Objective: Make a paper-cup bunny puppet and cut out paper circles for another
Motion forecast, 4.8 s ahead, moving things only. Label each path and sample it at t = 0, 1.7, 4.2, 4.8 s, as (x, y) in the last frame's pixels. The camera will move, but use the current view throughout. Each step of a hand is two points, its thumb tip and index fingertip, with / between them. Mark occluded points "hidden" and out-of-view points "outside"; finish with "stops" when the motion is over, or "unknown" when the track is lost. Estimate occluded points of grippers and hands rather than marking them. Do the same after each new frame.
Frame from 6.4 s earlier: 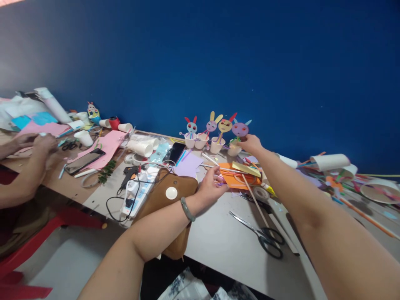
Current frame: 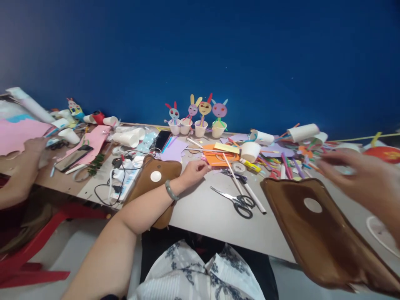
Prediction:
orange paper sheet: (219, 156) (205, 154) hidden (199, 148)
pale pink straw: (206, 151) (215, 152) hidden (229, 143)
left hand: (211, 166)/(206, 173) (200, 158)/(200, 155) unknown
right hand: (316, 162)/(317, 158) (217, 169)/(212, 168) (205, 163)/(202, 156) (230, 155)/(232, 158)

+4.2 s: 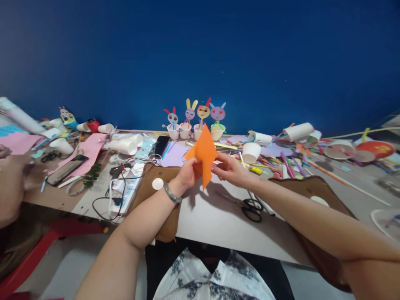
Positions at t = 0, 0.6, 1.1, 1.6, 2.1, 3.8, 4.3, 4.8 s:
orange paper sheet: hidden (201, 152) (211, 155) (216, 151) (202, 134) (219, 200) stops
black-handled scissors: (246, 206) (246, 206) (246, 206) (246, 206) (228, 201) hidden hidden hidden
pale pink straw: hidden (231, 145) (234, 157) hidden hidden hidden hidden hidden
right hand: (210, 168)/(205, 160) (233, 158)/(235, 161) (231, 159)/(230, 164) (229, 166)/(236, 174) (229, 201)/(228, 200) (270, 162)/(263, 164) (246, 158)/(251, 146) (245, 160)/(246, 153)

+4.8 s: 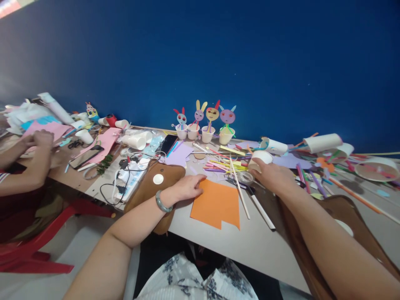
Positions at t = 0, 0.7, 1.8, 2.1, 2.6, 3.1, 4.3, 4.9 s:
yellow-faced bunny cup puppet with light blue ears: (261, 160) (258, 160) (259, 147) (229, 166) (214, 163) (210, 161) (213, 165) (214, 166)
yellow-faced bunny cup puppet with red ears: (274, 148) (274, 148) (274, 148) (274, 148) (274, 148) (245, 142) (256, 141) (252, 140)
left hand: (201, 190)/(206, 178) (200, 190)/(205, 179) (229, 188)/(229, 181) (226, 159)/(226, 167) (214, 164)/(208, 163) (212, 165)/(208, 156) (214, 168)/(211, 160) (214, 169)/(213, 160)
right hand: (251, 167)/(254, 160) (255, 167)/(255, 156) (272, 153)/(270, 150) (238, 176)/(226, 171) (248, 157)/(246, 154) (247, 144)/(242, 141) (250, 139)/(254, 139) (257, 146)/(255, 145)

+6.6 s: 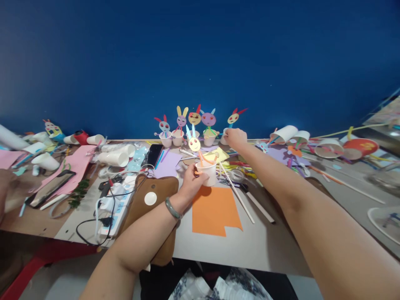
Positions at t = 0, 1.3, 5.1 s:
bunny cup puppet with tilted purple face and blue ears: (284, 134) (284, 134) (257, 140)
right hand: (226, 136)/(226, 137) (237, 142)/(237, 142) (258, 131)/(260, 131)

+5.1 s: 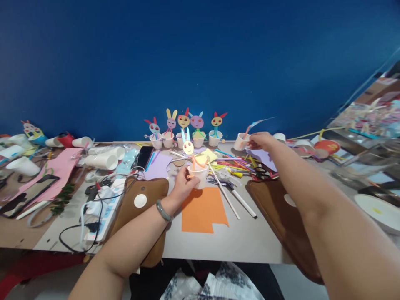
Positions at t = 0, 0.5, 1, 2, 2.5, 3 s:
yellow-faced bunny cup puppet with light blue ears: (198, 173) (198, 174) (198, 173) (224, 156) (260, 137) (249, 142)
bunny cup puppet with tilted purple face and blue ears: (242, 142) (238, 140) (234, 139) stops

